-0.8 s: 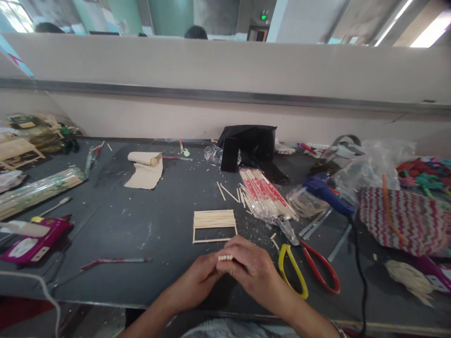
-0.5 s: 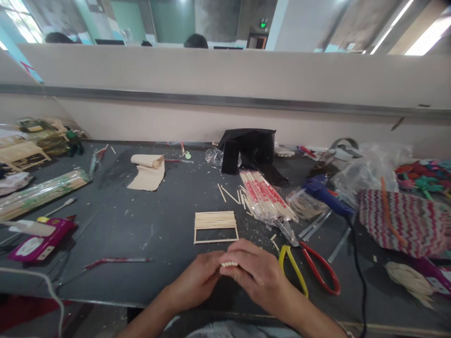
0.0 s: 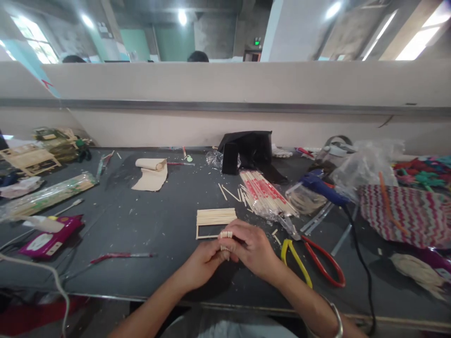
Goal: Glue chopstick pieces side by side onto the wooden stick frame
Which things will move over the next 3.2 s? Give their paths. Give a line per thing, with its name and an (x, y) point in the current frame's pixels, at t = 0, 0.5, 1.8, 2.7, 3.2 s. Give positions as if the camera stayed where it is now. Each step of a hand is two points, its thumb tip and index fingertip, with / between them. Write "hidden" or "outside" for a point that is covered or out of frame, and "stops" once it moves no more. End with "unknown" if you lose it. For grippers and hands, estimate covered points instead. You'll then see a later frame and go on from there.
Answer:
bundle of wooden chopstick pieces: (225, 246) (226, 246) (227, 242) (231, 257) (181, 231)
left hand: (230, 252)/(233, 259) (232, 251)/(236, 253) (235, 248)/(237, 244) (229, 268)/(230, 277) (190, 239)/(192, 251)
right hand: (222, 239)/(221, 245) (221, 235)/(232, 246) (221, 228)/(235, 238) (238, 244)/(238, 247) (249, 240)/(252, 248)

